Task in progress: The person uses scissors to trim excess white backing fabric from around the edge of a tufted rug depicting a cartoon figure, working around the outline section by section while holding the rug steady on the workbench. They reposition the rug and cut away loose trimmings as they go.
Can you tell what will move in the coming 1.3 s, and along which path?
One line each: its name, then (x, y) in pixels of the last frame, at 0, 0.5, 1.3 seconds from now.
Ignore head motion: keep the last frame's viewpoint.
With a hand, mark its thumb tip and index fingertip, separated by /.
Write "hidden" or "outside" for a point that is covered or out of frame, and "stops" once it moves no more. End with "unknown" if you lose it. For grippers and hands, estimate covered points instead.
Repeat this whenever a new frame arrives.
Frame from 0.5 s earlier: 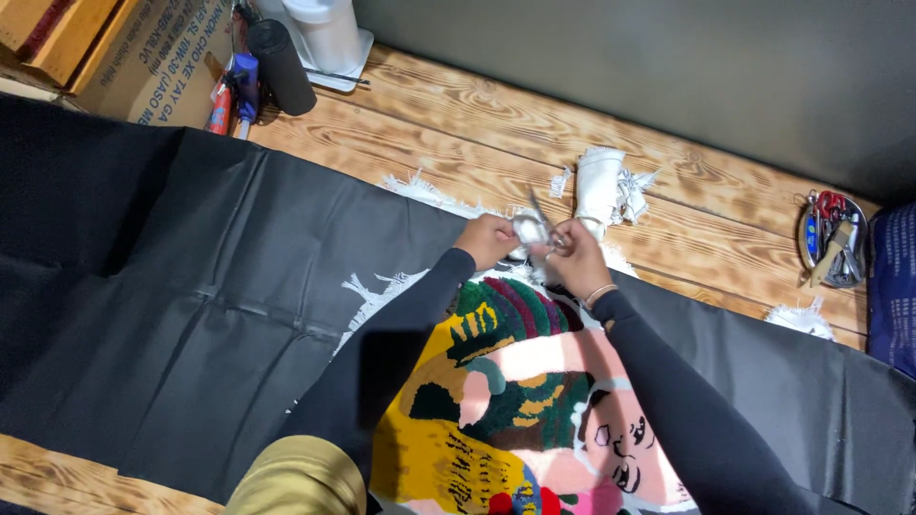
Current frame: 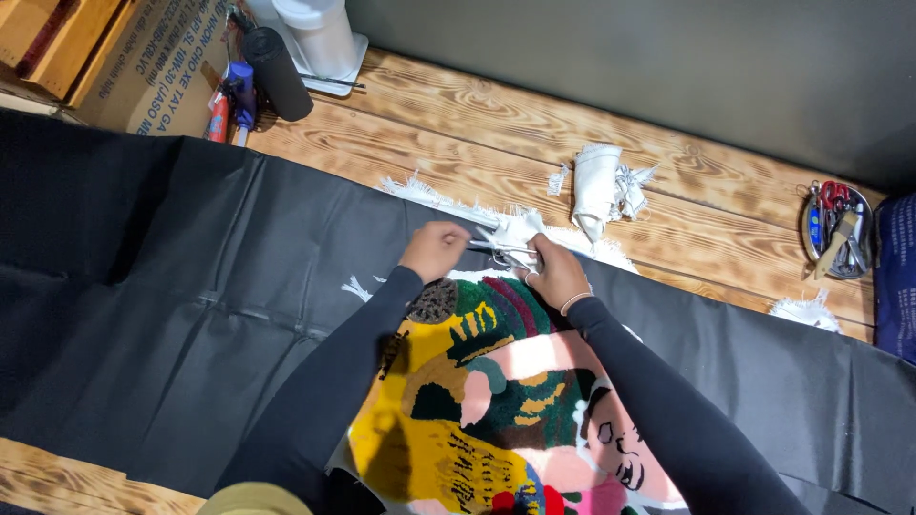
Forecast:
metal scissors: (508, 249) (589, 196) (628, 207)
bunch of white fabric trimmings: (517, 233) (576, 175) (595, 173)
left hand: (463, 237)/(468, 235) (352, 289)/(348, 278) (351, 331)/(342, 331)
right hand: (514, 277)/(536, 254) (587, 196)/(606, 182) (594, 221)/(615, 251)

